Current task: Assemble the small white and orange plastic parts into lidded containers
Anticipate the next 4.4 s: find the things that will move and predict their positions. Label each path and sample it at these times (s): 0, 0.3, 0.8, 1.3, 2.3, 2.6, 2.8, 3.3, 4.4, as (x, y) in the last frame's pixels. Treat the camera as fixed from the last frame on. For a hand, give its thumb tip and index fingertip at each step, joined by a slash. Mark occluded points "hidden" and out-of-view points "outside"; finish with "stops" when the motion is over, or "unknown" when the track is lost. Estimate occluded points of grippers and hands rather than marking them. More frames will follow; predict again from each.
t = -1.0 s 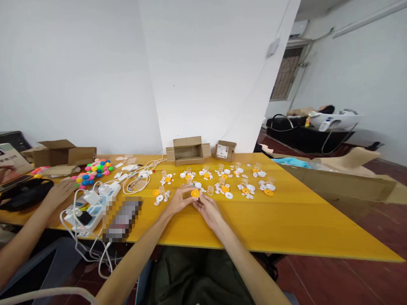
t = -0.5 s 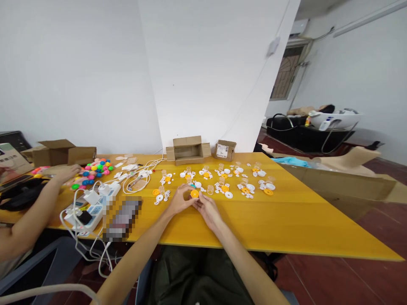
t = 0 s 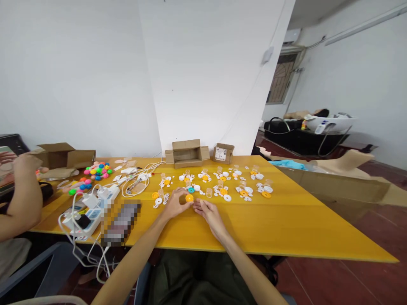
small white plastic gear: hidden hidden (205, 203) (205, 203) (199, 199) (197, 189) (193, 187) hidden hidden
left hand: (192, 202)/(192, 198) (194, 209)/(194, 203) (194, 210)/(195, 204) (189, 202)/(194, 199) (190, 197)/(190, 198) (190, 191)/(188, 192) (191, 192)/(187, 191) (193, 193)/(190, 191) (192, 192)/(190, 189)
right hand: (200, 200)/(193, 202) (203, 202)/(198, 205) (209, 201)/(204, 199) (206, 204)/(202, 201) (201, 199)/(197, 201) (196, 189)/(194, 189) (193, 188)/(192, 187) stops

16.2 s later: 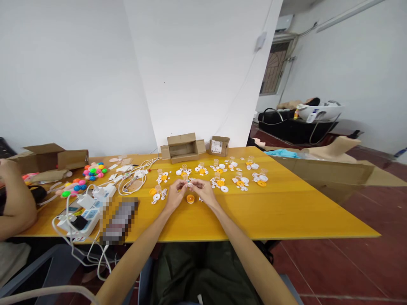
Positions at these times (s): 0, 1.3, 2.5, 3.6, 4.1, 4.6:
tiny white plastic piece: (200, 200) (200, 199) (191, 186) hidden hidden hidden
right hand: (187, 185)/(187, 186) (197, 198)/(198, 199) (189, 184)/(186, 188) (189, 185)/(187, 189) (190, 184)/(189, 190) (191, 185)/(191, 190)

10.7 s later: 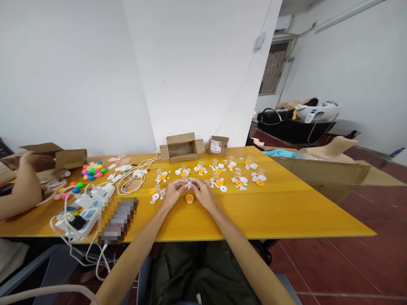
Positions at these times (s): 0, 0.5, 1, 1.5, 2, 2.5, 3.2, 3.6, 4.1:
left hand: (190, 185)/(188, 184) (190, 186)/(188, 185) (189, 186)/(186, 187) (189, 185)/(188, 184) (193, 203)/(191, 194) (192, 197)/(192, 191) stops
right hand: (189, 184)/(186, 185) (188, 184)/(185, 186) (188, 185)/(186, 187) (189, 184)/(187, 184) (193, 183)/(192, 183) (188, 190)/(186, 191) stops

